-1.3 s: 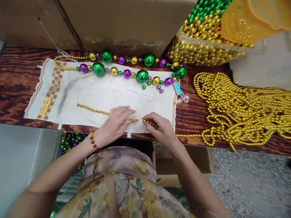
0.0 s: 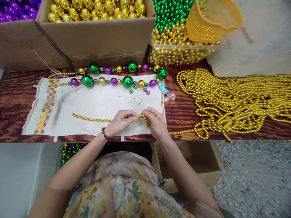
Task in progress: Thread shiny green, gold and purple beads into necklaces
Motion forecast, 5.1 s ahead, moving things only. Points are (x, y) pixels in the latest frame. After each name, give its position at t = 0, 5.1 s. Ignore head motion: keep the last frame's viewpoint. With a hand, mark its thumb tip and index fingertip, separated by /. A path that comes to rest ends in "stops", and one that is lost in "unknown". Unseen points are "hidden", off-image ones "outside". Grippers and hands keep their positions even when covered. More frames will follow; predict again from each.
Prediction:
short gold bead strand: (104, 120) (19, 99)
long gold bead strand: (230, 103) (266, 101)

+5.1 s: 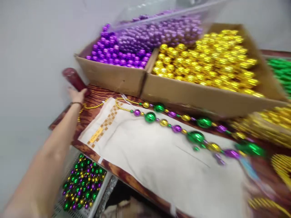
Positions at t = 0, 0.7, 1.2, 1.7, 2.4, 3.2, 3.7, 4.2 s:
pink thread snips: (261, 188) (256, 185) (252, 183) outside (233, 205) (182, 158) (174, 151) (168, 157)
thin white thread: hidden outside (189, 145) (194, 149) (187, 150) (168, 158) (162, 152) (153, 148)

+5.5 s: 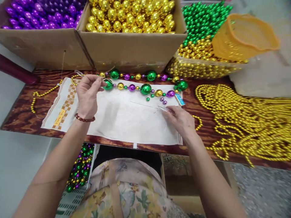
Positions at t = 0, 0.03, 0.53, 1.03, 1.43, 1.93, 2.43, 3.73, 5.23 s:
long beading needle: (143, 105) (143, 105) (143, 105) (143, 105) (143, 105) (149, 105) (154, 105) (136, 118) (143, 122)
thin white thread: (102, 80) (102, 80) hidden hidden hidden hidden hidden (133, 118) (142, 125)
left hand: (103, 77)/(100, 79) (104, 74)/(101, 76) (249, 136)/(274, 150) unknown

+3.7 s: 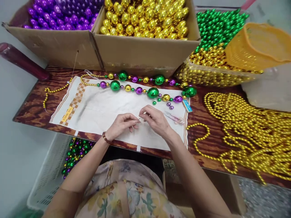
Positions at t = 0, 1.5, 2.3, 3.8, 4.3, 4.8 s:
long beading needle: (142, 121) (149, 126) (146, 126) (145, 127) (189, 128) (173, 132)
thin white thread: (139, 121) (148, 128) (145, 127) (144, 128) (162, 125) (176, 138)
left hand: (140, 121)/(139, 122) (150, 129)/(150, 125) (148, 127)/(146, 125) (145, 129)/(150, 129) (139, 124)/(142, 122) (150, 129)/(149, 130)
right hand: (142, 114)/(141, 115) (152, 131)/(153, 134) (148, 128)/(148, 131) (148, 128)/(147, 130) (180, 123)/(175, 124) unknown

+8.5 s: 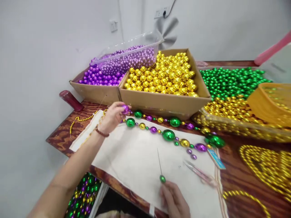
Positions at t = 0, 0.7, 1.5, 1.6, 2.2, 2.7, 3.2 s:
long beading needle: (160, 162) (158, 168) (146, 171) (147, 172) (152, 177) (150, 175) (154, 155)
small green bead: (162, 179) (162, 190) (152, 191) (152, 191) (152, 189) (151, 186) hidden
large purple bead: (125, 109) (147, 154) (139, 147) (140, 148) (149, 165) (145, 164) (154, 170)
left hand: (126, 107)/(125, 104) (149, 160)/(149, 147) (138, 147)/(139, 140) (138, 147)/(139, 141) (148, 170)/(147, 157) (145, 169)/(143, 155) (155, 178)/(152, 160)
right hand: (162, 185)/(160, 187) (163, 195)/(161, 196) (155, 198)/(152, 199) (155, 197)/(152, 198) (154, 194)/(151, 195) (154, 191)/(149, 190) (155, 185)/(149, 184)

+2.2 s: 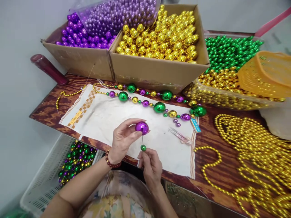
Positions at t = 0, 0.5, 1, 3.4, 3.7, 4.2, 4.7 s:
long beading needle: (143, 140) (141, 138) (146, 123) (177, 142) (175, 137) (155, 133) (149, 132)
thin white thread: (198, 189) (184, 182) (183, 182) hidden hidden hidden hidden
small green bead: (143, 148) (143, 146) hidden (172, 160) (176, 157) (164, 152) (158, 150)
large purple bead: (142, 128) (139, 126) (145, 134) (174, 153) (175, 148) (159, 141) (153, 140)
small gold bead: hidden hidden hidden hidden (201, 104) (148, 115) (143, 114)
left hand: (141, 132)/(141, 121) (139, 130)/(137, 119) (147, 138)/(145, 125) (226, 74)/(228, 82) (205, 102)/(207, 103) (149, 111)/(152, 113) (143, 108)/(147, 112)
right hand: (144, 152)/(141, 153) (144, 150)/(140, 150) (145, 145)/(141, 145) (172, 161)/(166, 161) (177, 161)/(170, 163) (167, 156)/(163, 160) (161, 155)/(157, 159)

